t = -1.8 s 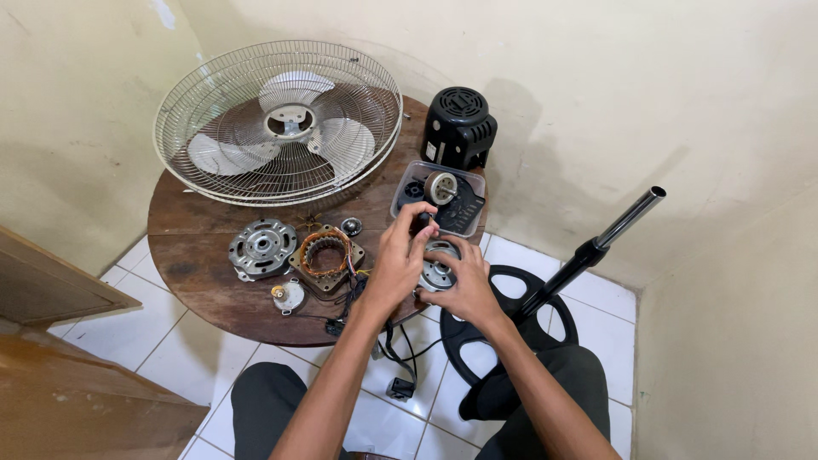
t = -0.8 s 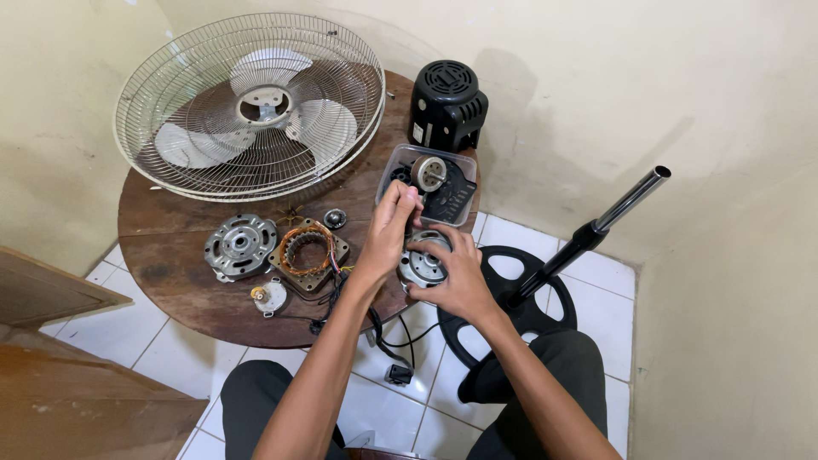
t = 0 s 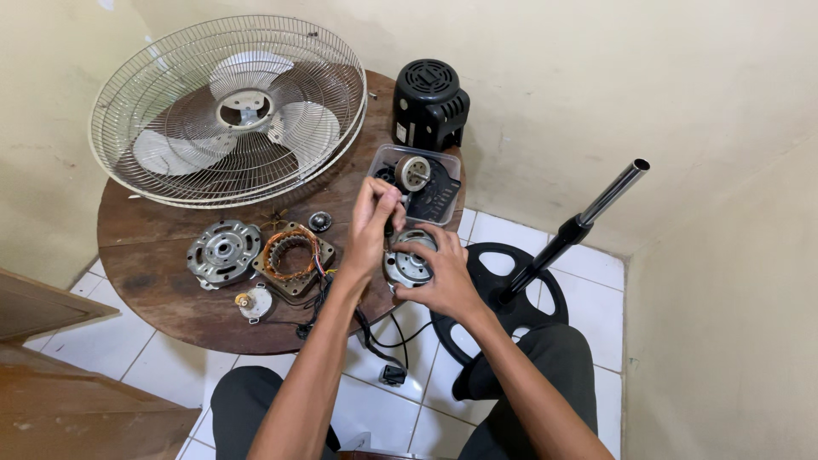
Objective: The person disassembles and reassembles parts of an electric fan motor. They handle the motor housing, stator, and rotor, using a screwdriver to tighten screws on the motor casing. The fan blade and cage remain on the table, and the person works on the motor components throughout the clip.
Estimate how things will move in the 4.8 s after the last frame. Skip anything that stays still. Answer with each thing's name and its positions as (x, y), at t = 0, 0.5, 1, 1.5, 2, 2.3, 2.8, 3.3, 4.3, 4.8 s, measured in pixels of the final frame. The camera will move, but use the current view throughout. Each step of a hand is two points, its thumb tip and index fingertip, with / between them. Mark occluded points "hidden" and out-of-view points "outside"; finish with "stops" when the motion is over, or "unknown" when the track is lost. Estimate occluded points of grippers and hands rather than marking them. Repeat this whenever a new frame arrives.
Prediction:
black-handled screwdriver: (390, 227) (387, 237) (386, 237) (399, 235) (388, 232) (387, 228) hidden hidden (385, 228) (366, 237)
left hand: (390, 191)/(391, 204) (394, 207)/(392, 195) (397, 217)/(399, 196) (422, 231)/(419, 207) (395, 227)/(400, 205) (396, 225)/(398, 206) (388, 196)/(390, 227) (398, 199)/(411, 211) (399, 234)/(389, 206) (379, 236)/(360, 215)

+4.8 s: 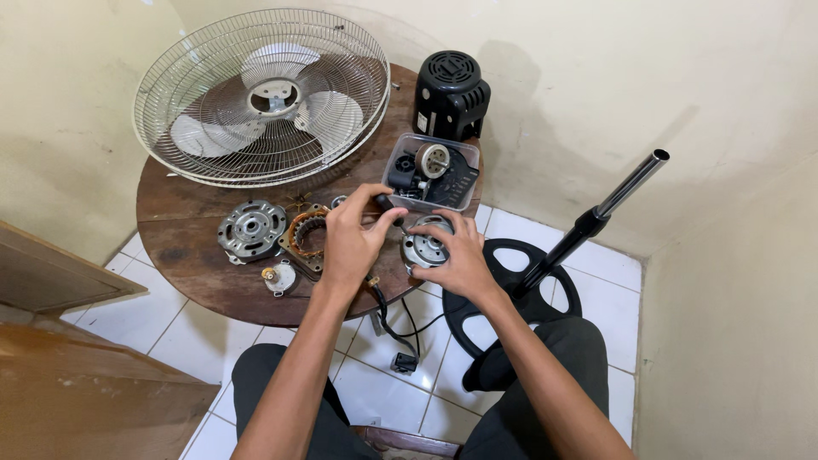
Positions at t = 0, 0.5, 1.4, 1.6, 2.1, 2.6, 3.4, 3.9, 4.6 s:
round silver motor end cover: (428, 245) (431, 241) (431, 242) (434, 244) (433, 242) (433, 246) (441, 275) (446, 254) (469, 214)
black-handled screwdriver: (391, 212) (416, 208) (411, 209) (411, 212) (410, 220) (410, 226) (409, 242) (407, 237) (425, 224)
left hand: (403, 212)/(385, 191) (421, 214)/(436, 180) (416, 201)/(417, 168) (430, 207)/(441, 181) (410, 176)/(414, 203) (418, 176)/(409, 207) (408, 216)/(411, 225) (415, 235)/(410, 232) (417, 251)/(431, 213)
right hand: (417, 276)/(412, 233) (417, 276)/(417, 232) (420, 274)/(415, 231) (419, 274)/(434, 216) (418, 272)/(441, 219) (416, 277)/(440, 221) (444, 254)/(439, 243) (461, 245)/(454, 236) (464, 226)/(459, 209)

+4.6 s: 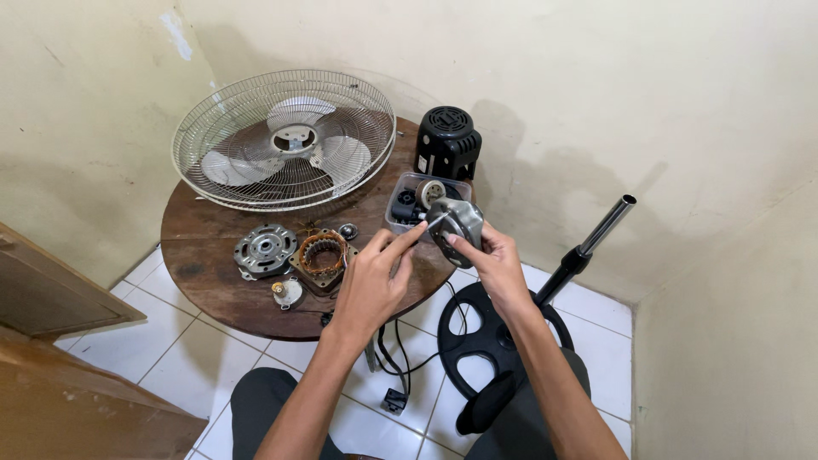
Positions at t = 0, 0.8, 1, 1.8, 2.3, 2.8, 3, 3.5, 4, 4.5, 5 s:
round silver motor end cover: (456, 230) (469, 223) (471, 224) (466, 234) (474, 232) stops
black-handled screwdriver: (419, 231) (427, 238) (425, 244) (431, 237) (439, 240) (437, 243) (431, 246) (445, 232) (433, 244) (437, 239) (434, 245)
left hand: (412, 254)/(424, 222) (429, 243)/(435, 226) (438, 253)/(436, 218) (425, 264)/(442, 223) (439, 257)/(447, 228) (437, 248)/(446, 232) (442, 248)/(449, 227) (440, 252)/(455, 221) (438, 253)/(441, 220) (439, 251)/(441, 232) (427, 246)/(439, 240)
right hand: (451, 239)/(448, 226) (456, 236)/(459, 226) (457, 237)/(461, 223) (457, 241)/(460, 226) (462, 242)/(463, 232) (467, 244)/(469, 233) (466, 246)/(470, 240) (470, 244)/(473, 231) (468, 246)/(469, 235) stops

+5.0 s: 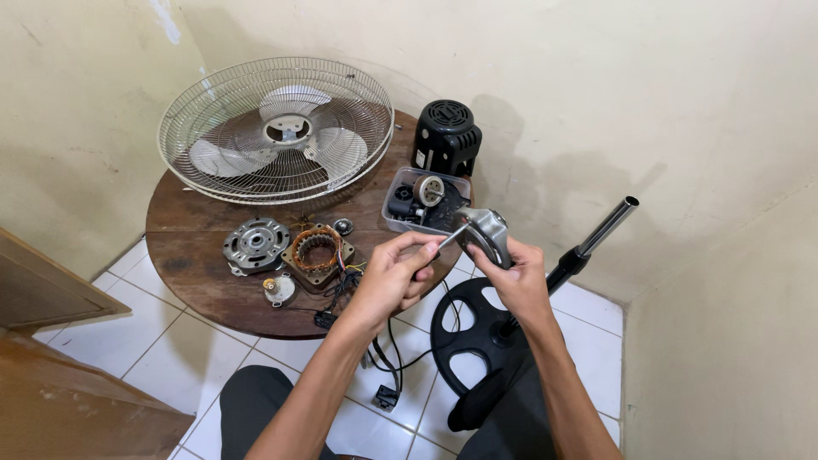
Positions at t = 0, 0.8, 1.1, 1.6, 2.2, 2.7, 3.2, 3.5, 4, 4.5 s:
round silver motor end cover: (483, 236) (478, 237) (476, 237) (476, 242) (469, 242) stops
left hand: (431, 249)/(443, 243) (441, 250)/(440, 233) (439, 254)/(439, 239) (436, 256)/(436, 239) (436, 256)/(442, 234) (435, 248)/(431, 261) (430, 252)/(425, 267) (431, 257)/(415, 262) (434, 250)/(425, 278) (441, 251)/(426, 260)
right hand: (473, 248)/(472, 243) (468, 250)/(468, 244) (467, 251)/(468, 246) (466, 257)/(465, 252) (461, 257)/(459, 251) (457, 259)/(475, 215) (453, 256)/(464, 211) (452, 258)/(463, 214) (459, 261)/(468, 217) (459, 257)/(470, 215)

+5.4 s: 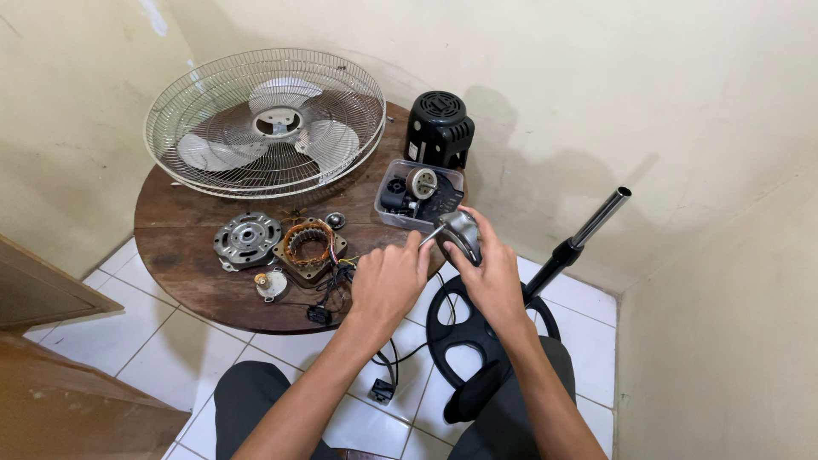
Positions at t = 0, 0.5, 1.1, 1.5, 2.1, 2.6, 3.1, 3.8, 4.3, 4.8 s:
round silver motor end cover: (460, 236) (457, 236) (461, 241) (463, 244) (473, 236) (472, 235) (472, 234) (480, 231) stops
left hand: (431, 244)/(413, 251) (425, 241)/(434, 267) (431, 250)/(412, 259) (437, 243)/(425, 270) (433, 252)/(425, 245) (438, 247)/(441, 227) stops
right hand: (447, 245)/(463, 208) (447, 246)/(461, 207) (450, 251)/(461, 215) (450, 253)/(462, 212) (457, 251)/(476, 206) (461, 248)/(475, 207) (462, 243)/(464, 229) (468, 242)/(471, 231) stops

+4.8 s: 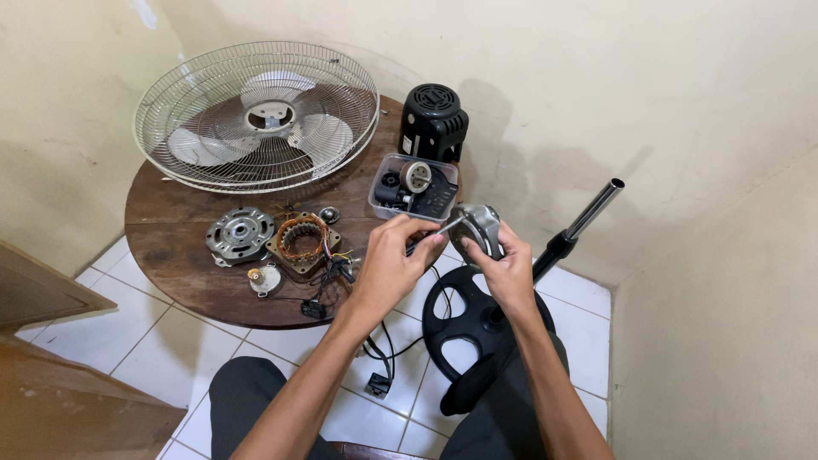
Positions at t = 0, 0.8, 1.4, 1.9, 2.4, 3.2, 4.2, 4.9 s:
round silver motor end cover: (474, 233) (473, 236) (487, 236) (508, 232) (500, 241) (498, 243) (510, 241) (517, 239)
black-handled screwdriver: (432, 235) (430, 231) (449, 230) (466, 234) (458, 233) (459, 242) (474, 234) (480, 235)
left hand: (436, 239)/(435, 226) (441, 235)/(429, 221) (451, 241)/(447, 221) (463, 231)/(472, 228) (456, 242)/(456, 225) (466, 253)/(459, 233) (470, 245)/(476, 225) (475, 228)/(486, 227)
right hand: (464, 242)/(468, 230) (462, 242)/(463, 231) (477, 242)/(480, 228) (496, 241)/(499, 232) (488, 246)/(491, 237) (486, 250)/(489, 240) (497, 246)/(502, 236) (506, 247)/(509, 238)

